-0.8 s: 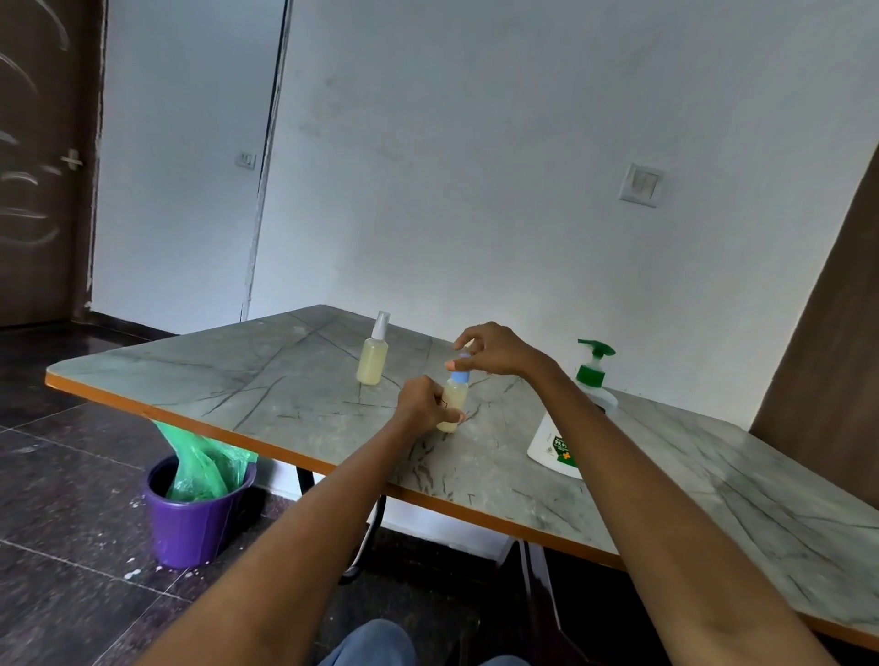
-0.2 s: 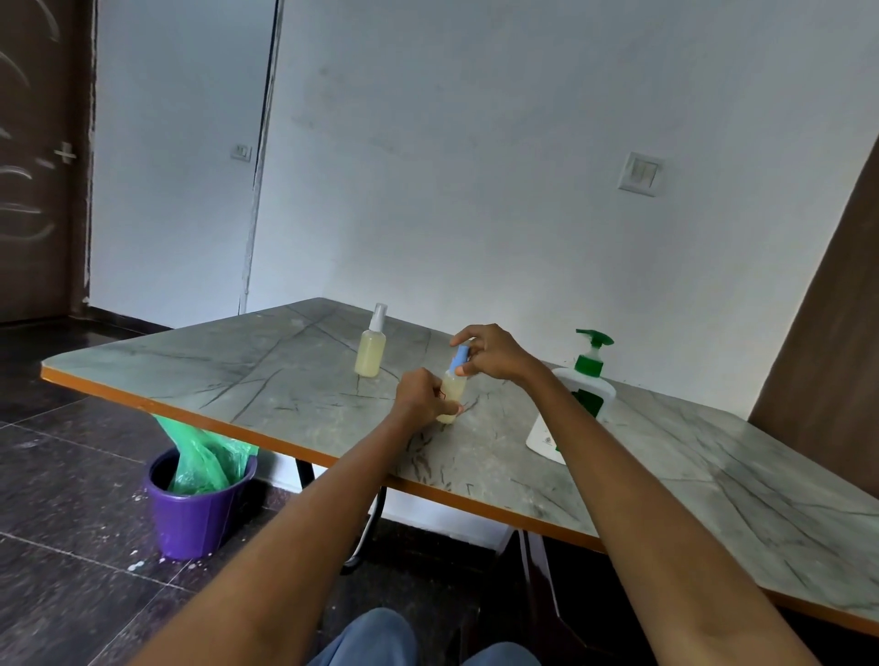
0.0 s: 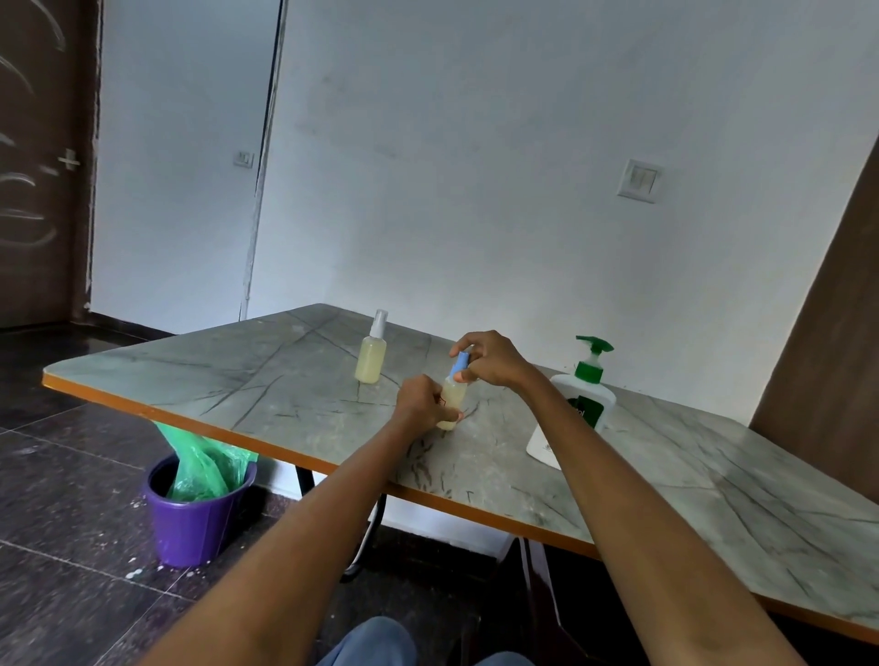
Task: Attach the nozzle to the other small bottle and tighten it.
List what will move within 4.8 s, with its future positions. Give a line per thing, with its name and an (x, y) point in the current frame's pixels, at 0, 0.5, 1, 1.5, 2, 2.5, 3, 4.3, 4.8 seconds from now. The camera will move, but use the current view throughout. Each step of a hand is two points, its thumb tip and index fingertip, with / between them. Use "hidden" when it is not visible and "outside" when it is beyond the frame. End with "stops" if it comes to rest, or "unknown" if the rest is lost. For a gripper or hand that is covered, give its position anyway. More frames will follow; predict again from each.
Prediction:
small spray bottle with blue nozzle: (455, 394) (454, 393) (453, 387) (434, 367) (424, 362) (426, 364) stops
left hand: (463, 410)/(438, 404) (463, 409)/(440, 396) (435, 380)/(411, 370) (377, 365)/(353, 337) (384, 365)/(373, 342) (389, 365)/(371, 346) (387, 365)/(374, 346) (515, 390)/(511, 361) (559, 432)/(541, 397)
right hand: (457, 380)/(455, 358) (452, 378)/(456, 358) (454, 373)/(454, 353) (440, 354)/(442, 340) (430, 346)/(432, 334) (436, 345)/(436, 337) (440, 346)/(438, 336) (642, 337)/(638, 307) (575, 418)/(573, 393)

